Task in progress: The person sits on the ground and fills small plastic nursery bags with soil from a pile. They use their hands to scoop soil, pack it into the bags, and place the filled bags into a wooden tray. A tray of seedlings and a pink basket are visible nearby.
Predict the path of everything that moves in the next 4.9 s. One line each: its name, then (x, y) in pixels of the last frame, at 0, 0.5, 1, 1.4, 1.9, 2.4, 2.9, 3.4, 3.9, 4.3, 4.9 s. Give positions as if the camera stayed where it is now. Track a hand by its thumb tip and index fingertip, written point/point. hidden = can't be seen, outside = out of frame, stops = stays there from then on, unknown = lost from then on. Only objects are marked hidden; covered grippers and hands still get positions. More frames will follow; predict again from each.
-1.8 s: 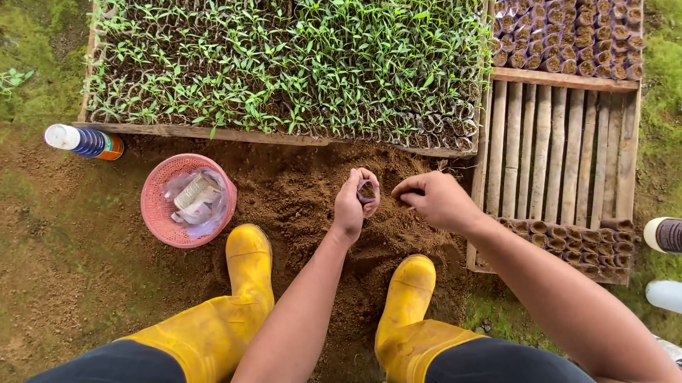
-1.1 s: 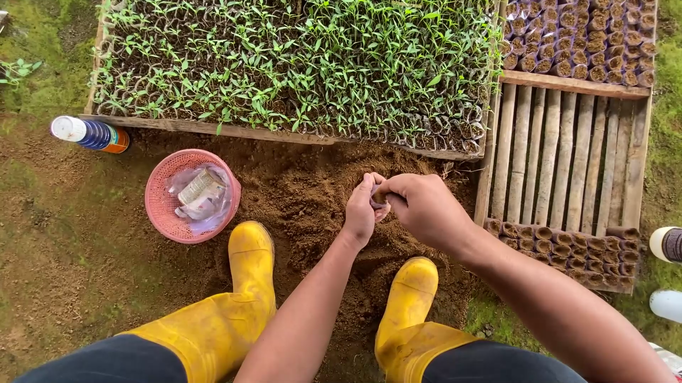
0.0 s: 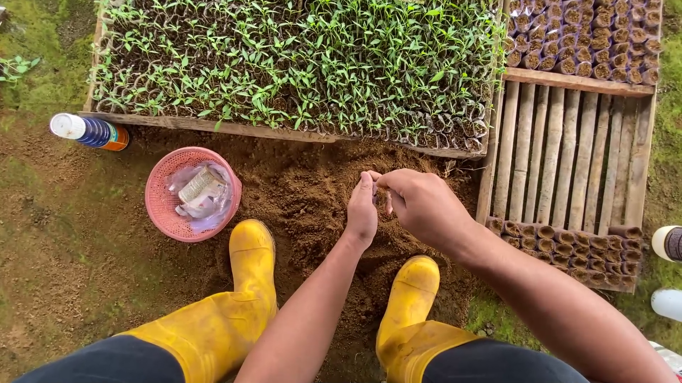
left hand: (363, 171)/(388, 188) (358, 168)/(386, 186) (357, 169)/(386, 187) (367, 172)/(393, 188) (369, 172)/(393, 192) (362, 170)/(382, 189) (368, 170)/(391, 190) (361, 169)/(388, 187) (367, 174)/(393, 193) (374, 175)/(399, 196) (376, 177)/(398, 196)
right hand: (393, 191)/(380, 193) (402, 191)/(378, 191) (394, 198)/(387, 207) (401, 191)/(397, 204) (384, 195)/(387, 201) (393, 193)/(382, 193) (394, 193)/(389, 200) (383, 212)/(388, 208) (385, 205)/(397, 193) (389, 205)/(397, 191) (393, 202)/(396, 193)

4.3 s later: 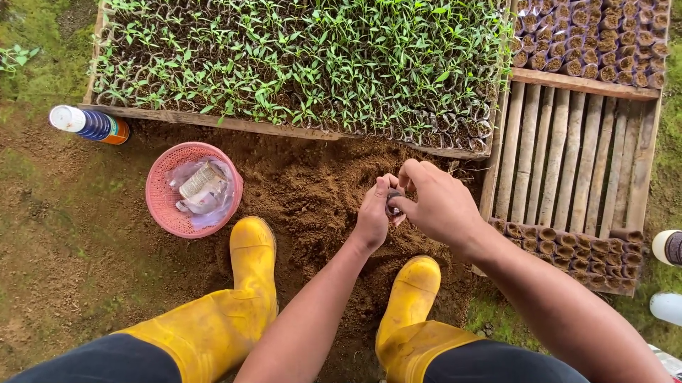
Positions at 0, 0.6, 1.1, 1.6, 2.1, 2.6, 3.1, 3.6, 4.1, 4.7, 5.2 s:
small purple plastic nursery bag with soil: (393, 201) (395, 203) (393, 205) (385, 197) (375, 195) (371, 193) (381, 196) (386, 202) (384, 195) (392, 197) (396, 200)
left hand: (379, 175)/(403, 196) (381, 177)/(402, 196) (380, 175)/(407, 200) (367, 169)/(399, 195) (360, 168)/(390, 194) (354, 166)/(384, 187) (364, 170)/(392, 191) (369, 171)/(398, 196) (369, 167)/(396, 191) (378, 167)/(408, 190) (379, 176)/(415, 178)
right hand: (394, 205)/(403, 191) (398, 202)/(401, 193) (399, 202)/(402, 191) (400, 183)/(405, 187) (392, 216)/(379, 214) (408, 199)/(399, 193) (400, 198)/(387, 199) (408, 199)/(384, 198) (392, 189)/(395, 177) (386, 201)/(394, 187) (393, 203)/(393, 183)

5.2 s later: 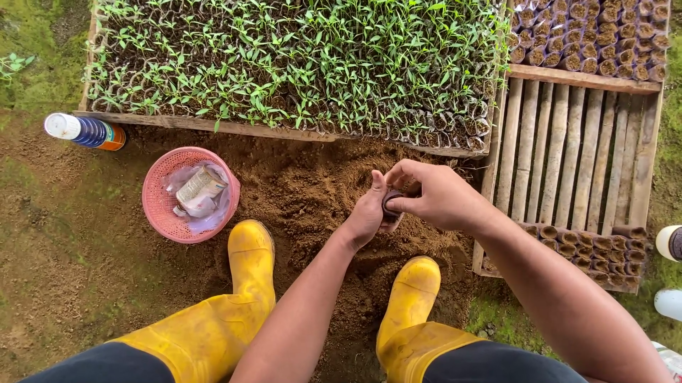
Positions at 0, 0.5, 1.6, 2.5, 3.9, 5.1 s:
small purple plastic nursery bag with soil: (392, 201) (398, 188) (392, 201) (391, 202) (376, 190) (386, 191)
left hand: (374, 177)/(412, 178) (423, 222)/(402, 160) (414, 206)/(418, 192) (411, 203)/(412, 197) (394, 189)/(394, 185) (401, 191)/(401, 183)
right hand: (389, 204)/(388, 184) (401, 192)/(402, 166) (391, 207)/(393, 159) (394, 189)/(388, 165) (400, 191)/(382, 191) (404, 181)/(392, 184)

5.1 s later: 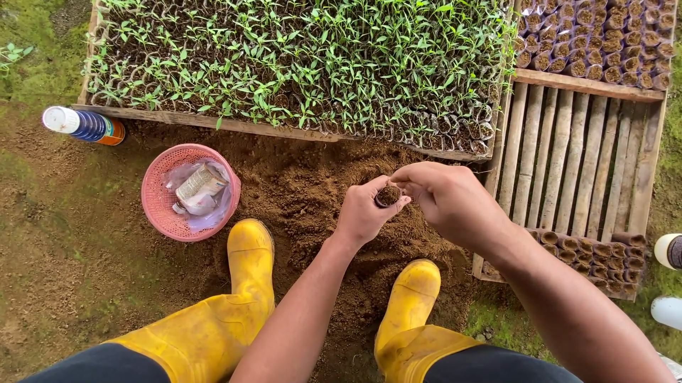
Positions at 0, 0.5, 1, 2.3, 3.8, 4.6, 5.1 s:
right hand: (408, 186)/(395, 189) (408, 185)/(397, 185) (391, 200)/(400, 186) (401, 189)/(396, 174) (393, 203)/(395, 170) (396, 200)/(385, 197) (402, 211)/(396, 208)

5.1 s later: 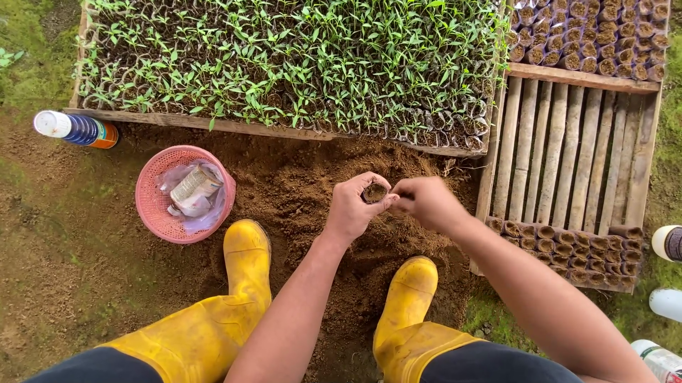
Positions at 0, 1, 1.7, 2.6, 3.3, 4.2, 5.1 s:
small purple plastic nursery bag with soil: (373, 193) (378, 199) (385, 201) (385, 202) (384, 205) (388, 195) (381, 204)
left hand: (393, 194)/(390, 189) (391, 203)/(389, 201) (399, 210)/(396, 201) (400, 208)/(403, 197) (402, 205)/(398, 196) (400, 196)/(395, 185) (404, 210)/(404, 197)
right hand: (398, 208)/(392, 205) (397, 196)/(385, 206) (389, 193)/(388, 193) (391, 200)/(391, 178) (381, 211)/(379, 166) (391, 199)/(387, 159) (383, 204)/(380, 164)

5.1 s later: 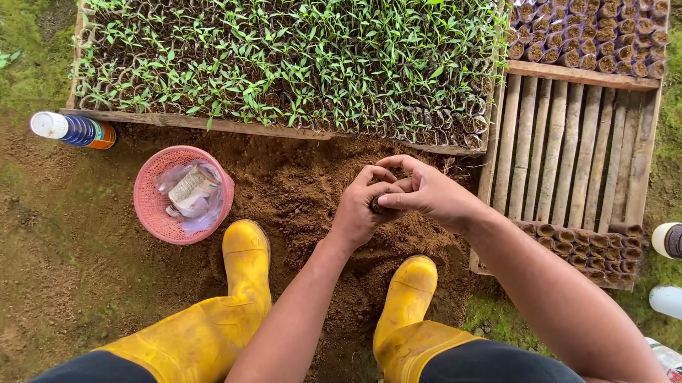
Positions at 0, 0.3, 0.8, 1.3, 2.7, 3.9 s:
left hand: (403, 209)/(403, 196) (402, 209)/(403, 195) (404, 209)/(402, 195) (394, 199)/(390, 189) (394, 201)/(394, 195) (394, 205)/(397, 196)
right hand: (382, 204)/(378, 163) (386, 206)/(380, 166) (381, 200)/(381, 169) (386, 219)/(381, 221) (393, 196)/(382, 200) (377, 202)/(377, 174)

